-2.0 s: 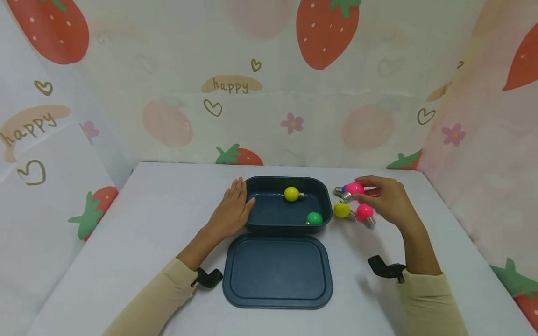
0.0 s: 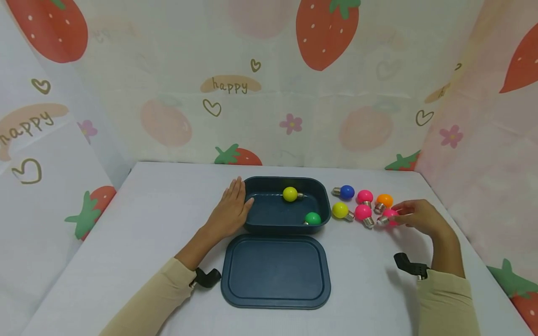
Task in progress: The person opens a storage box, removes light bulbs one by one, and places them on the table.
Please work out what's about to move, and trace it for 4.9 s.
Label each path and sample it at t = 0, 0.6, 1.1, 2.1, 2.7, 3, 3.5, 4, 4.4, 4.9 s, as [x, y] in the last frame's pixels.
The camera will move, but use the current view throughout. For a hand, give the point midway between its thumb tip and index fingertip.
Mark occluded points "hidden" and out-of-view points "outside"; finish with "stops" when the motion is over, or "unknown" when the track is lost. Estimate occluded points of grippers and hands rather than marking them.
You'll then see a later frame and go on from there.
right hand: [379, 211] [376, 212] [376, 212] [359, 190] [327, 195] [314, 200] [300, 205] [300, 213] stops

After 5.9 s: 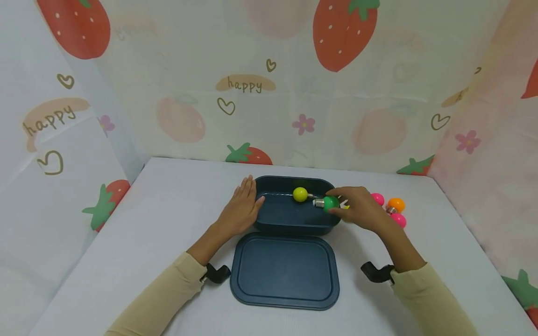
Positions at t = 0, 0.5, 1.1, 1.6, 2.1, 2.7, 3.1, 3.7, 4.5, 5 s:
green light bulb: [329, 203] [350, 199] [371, 199] [394, 199] [411, 204] [419, 215] stops
right hand: [320, 202] [341, 198] [362, 197] [381, 197] [397, 200] [405, 210] [404, 214] [405, 212] [399, 198] [371, 197]

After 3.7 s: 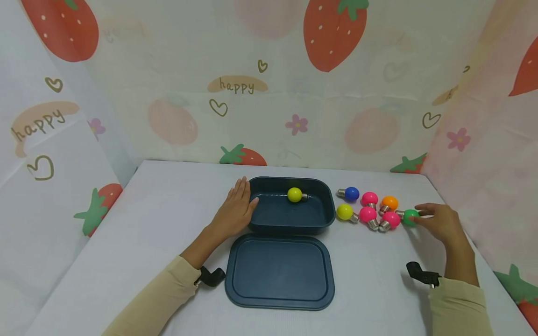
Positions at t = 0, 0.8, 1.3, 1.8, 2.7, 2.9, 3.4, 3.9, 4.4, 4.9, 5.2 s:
right hand: [399, 210] [392, 196] [364, 196] [339, 197] [303, 192] [297, 191] [290, 192] stops

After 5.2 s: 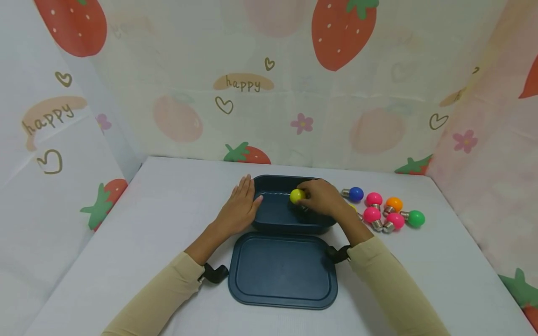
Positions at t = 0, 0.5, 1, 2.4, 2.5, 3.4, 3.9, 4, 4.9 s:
yellow light bulb: [298, 197] [304, 194] [316, 192] [370, 200] [374, 201] [402, 220] [409, 227] [409, 228] [405, 231]
right hand: [292, 194] [298, 192] [310, 190] [362, 198] [365, 199] [392, 216] [398, 223] stops

